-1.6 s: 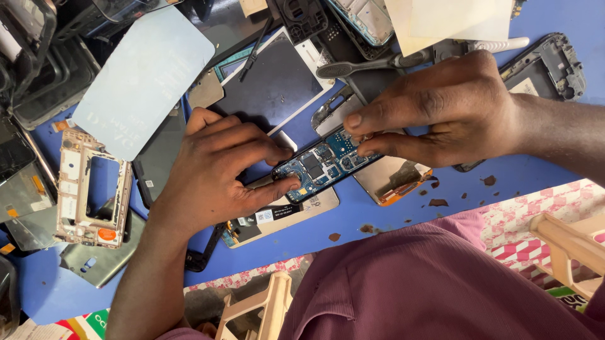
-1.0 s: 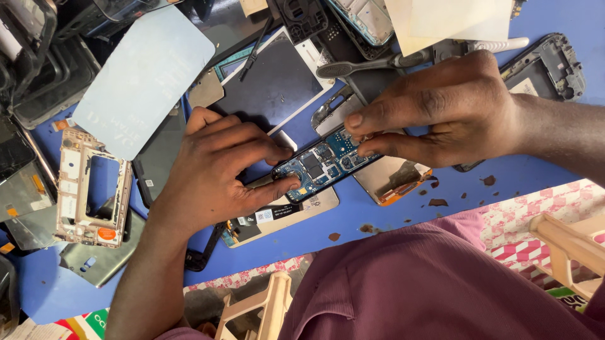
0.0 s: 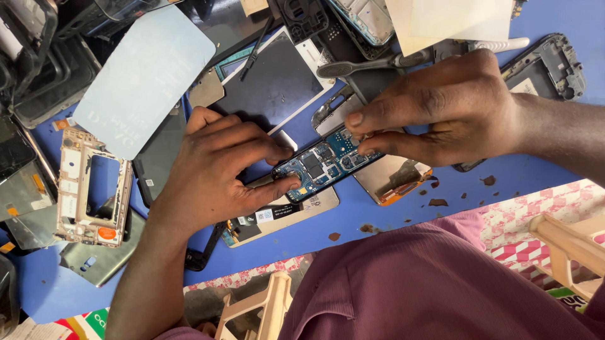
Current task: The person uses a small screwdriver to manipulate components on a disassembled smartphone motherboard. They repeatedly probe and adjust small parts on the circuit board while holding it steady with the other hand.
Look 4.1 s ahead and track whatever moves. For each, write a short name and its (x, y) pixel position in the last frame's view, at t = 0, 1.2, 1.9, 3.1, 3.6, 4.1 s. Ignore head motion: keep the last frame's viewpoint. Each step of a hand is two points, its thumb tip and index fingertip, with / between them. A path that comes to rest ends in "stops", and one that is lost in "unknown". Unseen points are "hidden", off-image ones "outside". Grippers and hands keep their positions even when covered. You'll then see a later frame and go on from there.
blue phone circuit board: (331, 161) (330, 161) (330, 161) (362, 204) (405, 259) (379, 294)
black phone housing with keypad: (323, 164) (323, 165) (323, 164) (357, 206) (399, 258) (372, 296)
left hand: (299, 189)/(278, 163) (298, 188)/(280, 162) (299, 188)/(279, 163) (333, 219)/(331, 195) (382, 284)/(407, 233) (374, 328)/(382, 270)
right hand: (369, 153)/(357, 122) (369, 159)/(356, 136) (370, 155)/(358, 127) (419, 148)/(421, 135) (475, 222)/(475, 204) (412, 259)/(403, 235)

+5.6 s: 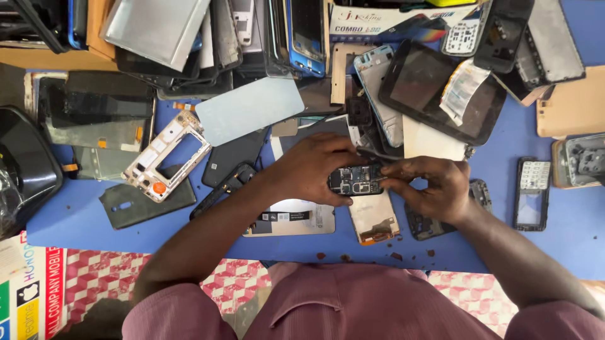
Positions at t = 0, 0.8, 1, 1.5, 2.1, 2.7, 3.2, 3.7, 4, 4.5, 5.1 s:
blue phone circuit board: (354, 180) (354, 177) (354, 177) (356, 177) (357, 177) (357, 175) (355, 176) (367, 176) (380, 158) (362, 157) (369, 168)
small copper-coloured screwdriver: (406, 178) (408, 160) (408, 164) (401, 169) (412, 166) (413, 177) (389, 199) (423, 161) (425, 147) (429, 148) (395, 163)
left hand: (345, 206)/(360, 163) (348, 203)/(361, 158) (348, 203)/(362, 159) (349, 199)/(363, 159) (349, 200)/(364, 158) (350, 200)/(365, 159) (351, 202)/(366, 158) (350, 207)/(371, 158) (360, 172)/(358, 162) (358, 165)/(354, 158) (362, 179)/(349, 166)
right hand: (386, 185)/(408, 166) (398, 164)/(422, 145) (406, 166)/(411, 163) (391, 174)/(391, 164) (397, 171)/(394, 161) (393, 193)/(391, 175) (389, 199)/(378, 181) (410, 184)/(405, 179) (424, 159)/(415, 164) (423, 155)/(402, 154) (396, 170)/(393, 160)

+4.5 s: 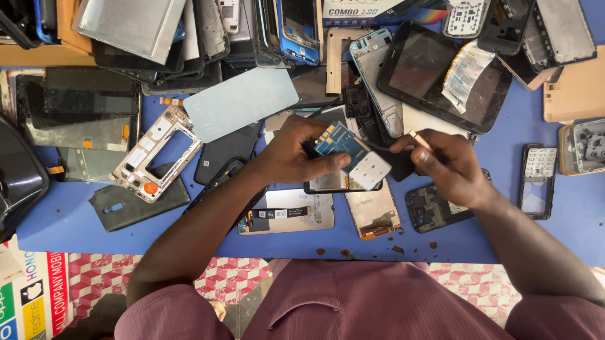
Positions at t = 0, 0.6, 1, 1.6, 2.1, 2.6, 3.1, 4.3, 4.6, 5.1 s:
blue phone circuit board: (353, 155) (361, 165) (360, 165) (360, 166) (360, 166) (356, 169) (355, 169) (345, 156) stops
small copper-coloured screwdriver: (423, 144) (389, 160) (380, 164) (380, 156) (380, 151) (401, 151) (388, 151) (416, 160) (406, 160) (405, 159)
left hand: (349, 163)/(345, 156) (354, 177)/(341, 164) (353, 174)/(340, 164) (352, 174)/(340, 164) (352, 175)/(339, 164) (350, 180)/(339, 166) (350, 176)/(340, 164) (341, 169)/(359, 136) (352, 178)/(359, 141) (351, 179)/(361, 142)
right hand: (417, 151)/(396, 149) (389, 167)/(387, 156) (390, 169)/(384, 158) (387, 167)/(379, 163) (389, 159)/(381, 157) (404, 154)/(397, 150) (399, 155)/(390, 150) (405, 163)/(405, 157) (399, 165)/(398, 157) (397, 165)/(395, 157)

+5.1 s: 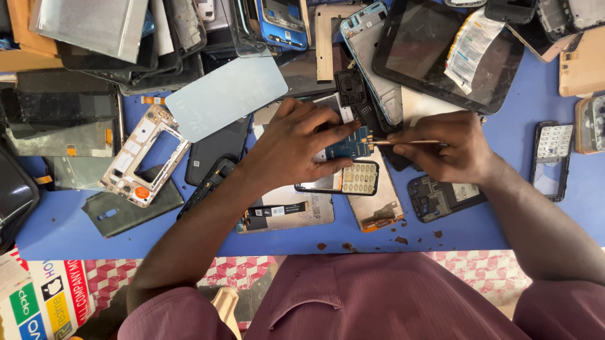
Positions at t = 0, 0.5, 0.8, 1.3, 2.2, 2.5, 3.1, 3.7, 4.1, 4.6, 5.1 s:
small copper-coloured screwdriver: (408, 143) (402, 147) (400, 140) (400, 143) (390, 141) (383, 143) (383, 146) (394, 140) (394, 136) (383, 146) (406, 130)
right hand: (400, 150)/(397, 141) (401, 152)/(397, 145) (403, 145)/(400, 140) (402, 149)/(398, 142) (395, 151)/(391, 141) (395, 147)/(390, 138) (396, 147)/(391, 144) (400, 149)/(397, 144) (399, 145)/(397, 144) (396, 146)/(395, 143) (403, 133)/(403, 129)

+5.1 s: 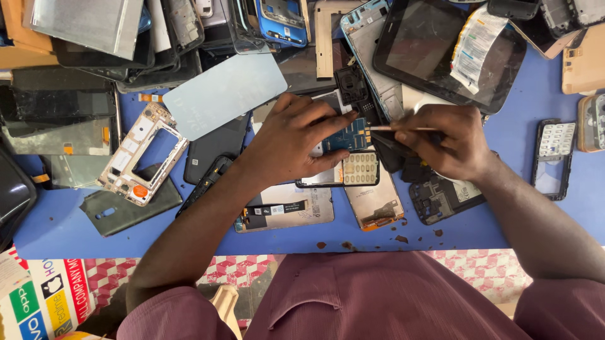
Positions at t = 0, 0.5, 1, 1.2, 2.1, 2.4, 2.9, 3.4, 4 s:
small copper-coloured screwdriver: (406, 128) (406, 124) (405, 132) (399, 133) (394, 134) (390, 136) (387, 145) (387, 133) (381, 122)
right hand: (403, 131)/(403, 127) (403, 128)/(401, 121) (400, 141)/(399, 135) (399, 139)/(397, 136) (396, 141)/(396, 135) (398, 145)/(395, 138) (399, 143)/(395, 139) (393, 144)/(390, 138) (387, 135)/(384, 131)

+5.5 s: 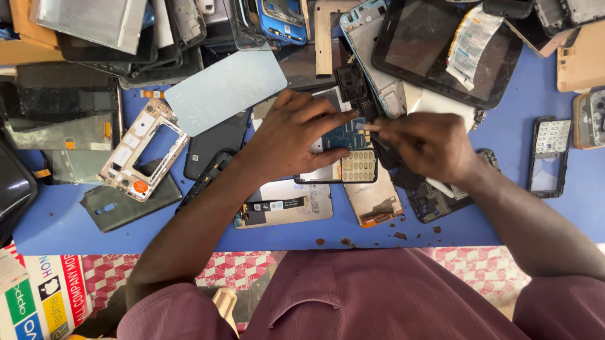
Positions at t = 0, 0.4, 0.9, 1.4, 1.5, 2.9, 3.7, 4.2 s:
small copper-coloured screwdriver: (378, 127) (365, 132) (358, 134) (354, 145) (352, 143) (390, 141) (395, 130) (397, 126)
right hand: (384, 141)/(382, 134) (377, 143)/(369, 130) (380, 147)/(357, 141) (379, 153)/(353, 142) (379, 153)/(353, 144) (397, 140)/(386, 135) (402, 131)/(392, 125) (403, 131)/(392, 125)

